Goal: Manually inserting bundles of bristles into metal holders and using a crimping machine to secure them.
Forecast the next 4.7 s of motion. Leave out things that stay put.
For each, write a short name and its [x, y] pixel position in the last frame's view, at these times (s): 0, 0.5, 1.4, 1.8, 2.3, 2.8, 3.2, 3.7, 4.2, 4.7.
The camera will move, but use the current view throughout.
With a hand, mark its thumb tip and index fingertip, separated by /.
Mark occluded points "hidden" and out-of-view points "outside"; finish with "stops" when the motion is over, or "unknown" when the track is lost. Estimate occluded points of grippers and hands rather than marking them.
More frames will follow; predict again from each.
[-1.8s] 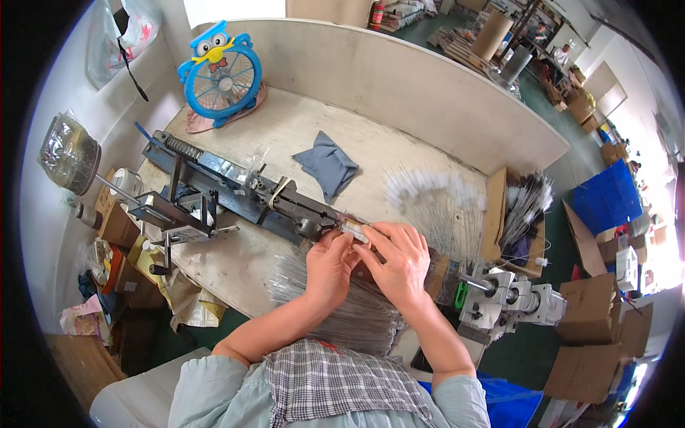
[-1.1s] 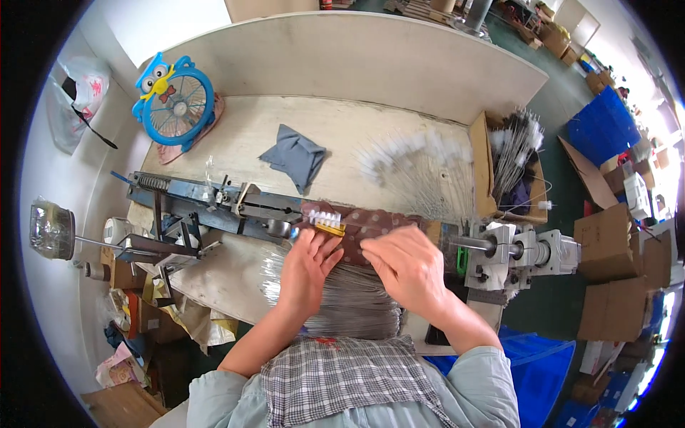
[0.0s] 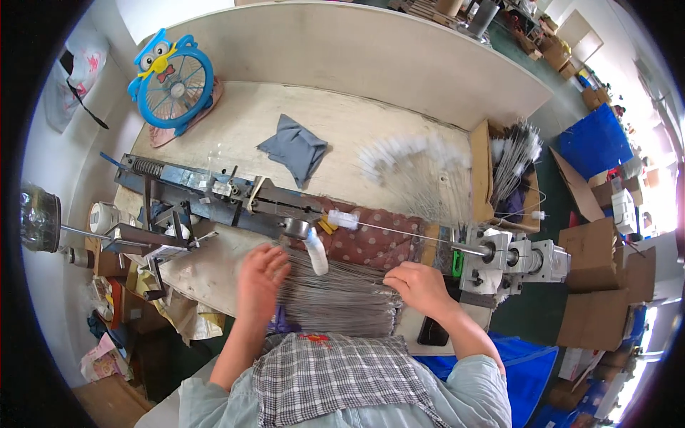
white-wrapped clamp lever: [316, 251] [262, 248] [252, 239] [252, 239] [252, 239] [252, 239] [309, 252] [301, 243] [303, 250] [303, 250]
yellow brass bristle holder: [326, 224] [326, 224] [326, 224] [326, 224] [326, 224] [325, 223] [324, 223] [323, 223] [333, 242] [345, 249]
metal brush wire: hidden [363, 271] [396, 272] [396, 241] [395, 199] [385, 230] [388, 231] [375, 227] stops
left hand: [261, 256]/[267, 248] [256, 226]/[280, 240] [432, 224]/[443, 215] [385, 245]/[399, 235] [311, 276]/[314, 267] [281, 258]/[288, 253] [315, 243]/[302, 255] [321, 248]/[315, 249] [196, 246]/[206, 250] [201, 243]/[207, 246]
right hand: [389, 282]/[390, 279] [408, 287]/[399, 275] [421, 287]/[416, 276] [439, 255]/[436, 243] [425, 237]/[426, 230] [312, 221]/[316, 217] [318, 218]/[323, 214] [335, 246]/[335, 234] [333, 250]/[339, 241] [354, 254]/[351, 241]

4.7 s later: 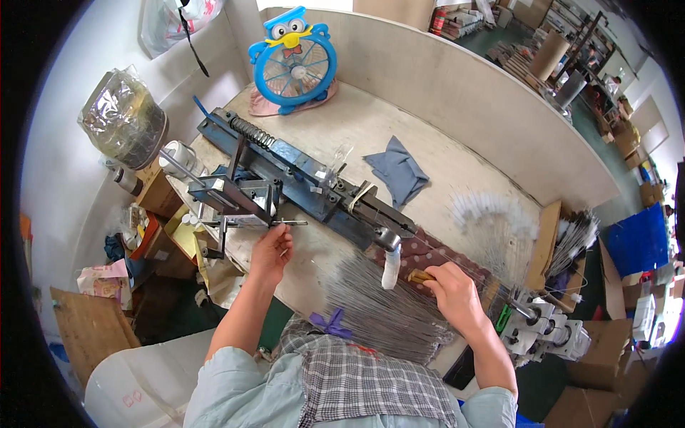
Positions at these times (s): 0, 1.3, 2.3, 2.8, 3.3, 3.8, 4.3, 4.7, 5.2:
yellow brass bristle holder: [421, 277] [429, 252] [419, 239] [419, 237] [420, 239] [422, 243] [418, 259] stops
black bristle cutter handle: [215, 254] [215, 254] [215, 254] [215, 254] [215, 254] [215, 254] [215, 254] [208, 226] [216, 254]
metal brush wire: [460, 267] [460, 267] [460, 267] [455, 265] [449, 262] [444, 259] [470, 274] stops
white bristle bundle: [284, 223] [434, 244] [438, 249] [432, 247] [436, 251] [432, 250] [450, 252] stops
left hand: [280, 225]/[284, 229] [416, 247]/[424, 256] [418, 249]/[420, 245] [408, 243]/[418, 243] [414, 247]/[418, 243] [391, 237]/[415, 243] [388, 252]/[402, 252] [200, 228]/[210, 231] [302, 255]/[312, 251]
right hand: [430, 284]/[432, 272] [437, 247]/[436, 244] [436, 261]/[440, 248] [429, 256]/[432, 239] [430, 261]/[439, 246] [438, 267]/[445, 256] [465, 295]/[466, 286] [454, 321]/[454, 314] [464, 328]/[460, 318]

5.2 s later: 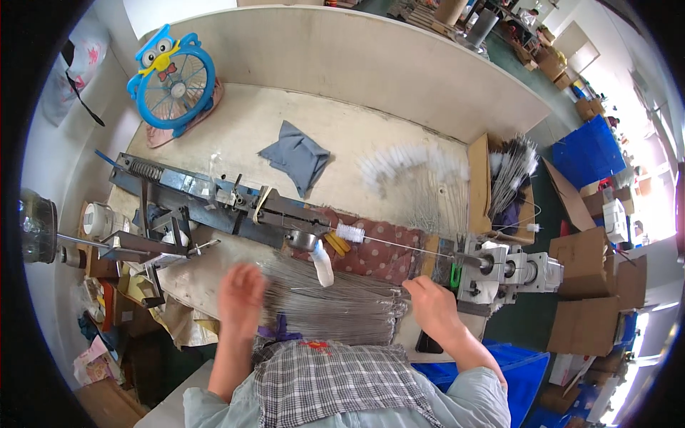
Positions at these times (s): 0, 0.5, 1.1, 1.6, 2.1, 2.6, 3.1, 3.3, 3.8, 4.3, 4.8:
white-wrapped clamp lever: [322, 264] [283, 259] [259, 253] [259, 253] [279, 260] [319, 266] [303, 260] [303, 260] [303, 260] [303, 260] hidden
yellow brass bristle holder: [337, 243] [337, 243] [337, 243] [337, 243] [337, 243] [337, 243] [336, 259] [332, 263] [368, 231] [378, 259] [340, 218]
metal brush wire: [393, 245] [393, 245] [363, 248] hidden hidden hidden hidden hidden hidden hidden hidden
metal brush wire: [380, 293] [375, 290] [431, 180] [369, 235] [402, 250] [364, 241] [364, 241] [364, 241] [364, 241] [364, 241] hidden
white bristle bundle: [350, 232] [350, 232] [344, 251] hidden hidden hidden hidden hidden hidden hidden hidden
white bristle bundle: hidden hidden hidden hidden hidden hidden hidden [198, 246] [261, 239] [350, 227] [327, 223]
left hand: [228, 274]/[237, 266] [273, 238]/[301, 255] [416, 243]/[417, 238] [350, 269]/[353, 256] [274, 241]/[297, 257] [318, 247]/[320, 245] [234, 247]/[236, 246] [195, 251]/[203, 254] [296, 261]/[302, 263] [348, 237]/[352, 235] [323, 231]/[333, 234]
right hand: [416, 296]/[408, 286] [431, 290]/[425, 277] [456, 236]/[456, 228] [374, 241]/[376, 239] [315, 228]/[318, 225] [351, 255]/[351, 245] [338, 262]/[340, 251] [338, 267]/[339, 255] [380, 239]/[381, 226] [391, 256]/[391, 245] [345, 225]/[345, 218]

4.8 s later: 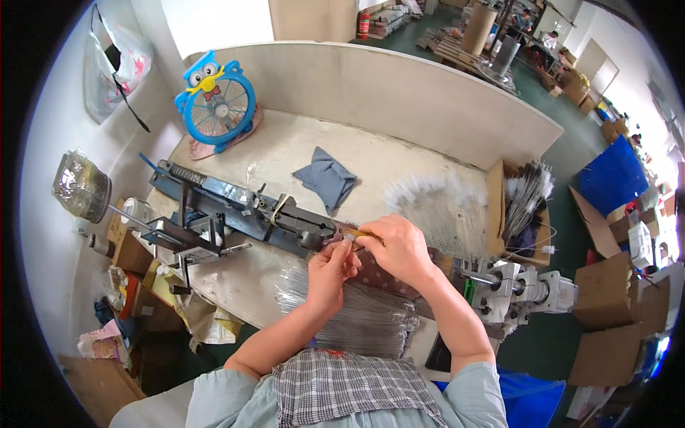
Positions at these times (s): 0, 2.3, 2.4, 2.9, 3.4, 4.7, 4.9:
yellow brass bristle holder: [360, 233] [350, 237] [350, 237] [358, 238] [353, 248] stops
metal brush wire: hidden hidden hidden hidden [379, 247] [405, 255] [405, 255]
white bristle bundle: [349, 239] [347, 242] [347, 243] [347, 242] [363, 240] stops
left hand: [344, 245]/[353, 249] [343, 246]/[348, 242] [346, 245]/[348, 243] [338, 242]/[351, 239] [323, 243]/[348, 242] [328, 268]/[327, 260] [354, 257]/[365, 261]
right hand: [363, 239]/[365, 234] [362, 254]/[364, 238] [363, 253]/[363, 237] [370, 255]/[375, 241] [385, 257]/[387, 248] [364, 339]/[364, 331] [387, 330]/[384, 320]

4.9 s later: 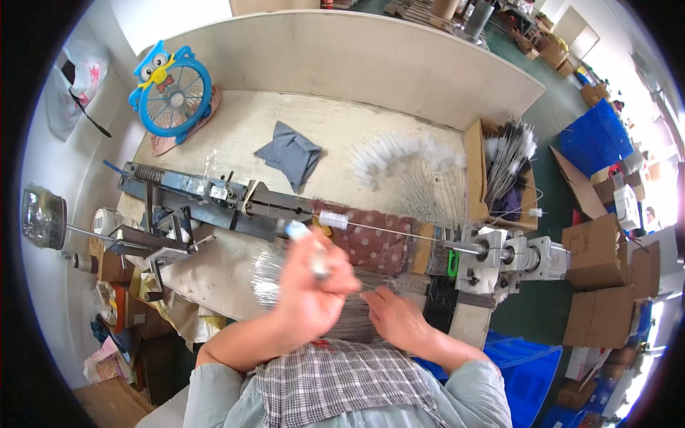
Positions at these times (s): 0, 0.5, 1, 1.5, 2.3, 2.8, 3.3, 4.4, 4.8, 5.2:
white-wrapped clamp lever: [307, 248] [242, 237] [242, 237] [242, 237] [301, 254] [293, 244] stops
yellow brass bristle holder: [322, 226] [322, 226] [322, 226] [322, 226] [320, 226] [320, 226] [331, 240] [367, 229] [332, 207] [340, 219]
metal brush wire: [381, 230] [381, 230] [367, 228] hidden hidden hidden hidden hidden hidden hidden
metal brush wire: [359, 293] [373, 278] [450, 123] [408, 223] [391, 231] [365, 227] [365, 227] [365, 227] hidden hidden
white bristle bundle: hidden hidden hidden hidden hidden hidden [197, 244] [335, 217] [314, 216] [310, 216]
left hand: [325, 236]/[338, 239] [300, 292]/[316, 320] [429, 239]/[430, 230] [386, 243]/[392, 227] [313, 242]/[300, 257] [313, 249]/[308, 242] [196, 246]/[207, 249] [336, 225]/[343, 226] [316, 221]/[325, 225] [301, 215]/[325, 216]
right hand: [372, 310]/[368, 298] [448, 276]/[444, 262] [455, 223]/[454, 212] [425, 235]/[424, 233] [312, 216]/[315, 213] [328, 243]/[330, 228] [333, 249]/[335, 239] [378, 231]/[376, 217] [333, 212]/[336, 208] [327, 222]/[328, 209]

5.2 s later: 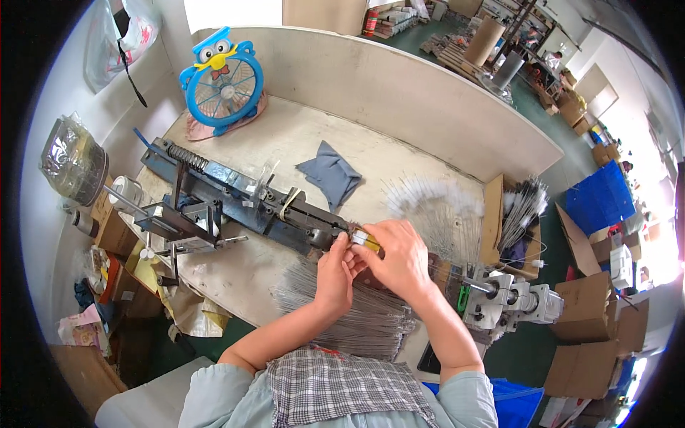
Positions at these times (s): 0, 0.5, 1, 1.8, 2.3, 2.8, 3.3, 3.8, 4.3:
yellow brass bristle holder: [369, 244] [352, 233] [351, 234] [356, 232] [357, 234] [357, 238] [351, 254] stops
black bristle cutter handle: [168, 280] [168, 280] [168, 280] [168, 280] [168, 280] [168, 280] [168, 280] [148, 262] [174, 280]
metal brush wire: hidden hidden hidden hidden hidden [383, 249] [412, 260] stops
white bristle bundle: [359, 236] [360, 235] [361, 241] [363, 239] [365, 241] [363, 244] [381, 243] stops
left hand: [339, 235]/[360, 239] [351, 243]/[355, 241] [352, 244]/[355, 238] [353, 241]/[357, 236] [359, 245]/[359, 239] [321, 236]/[353, 237] [316, 255]/[332, 253] [141, 258]/[149, 261] [298, 266]/[305, 261]
right hand: [365, 245]/[367, 233] [367, 250]/[366, 236] [369, 252]/[369, 237] [374, 252]/[379, 240] [374, 254]/[377, 240] [383, 260]/[387, 250] [401, 286]/[403, 276] [393, 309]/[396, 308] [419, 310]/[423, 310]

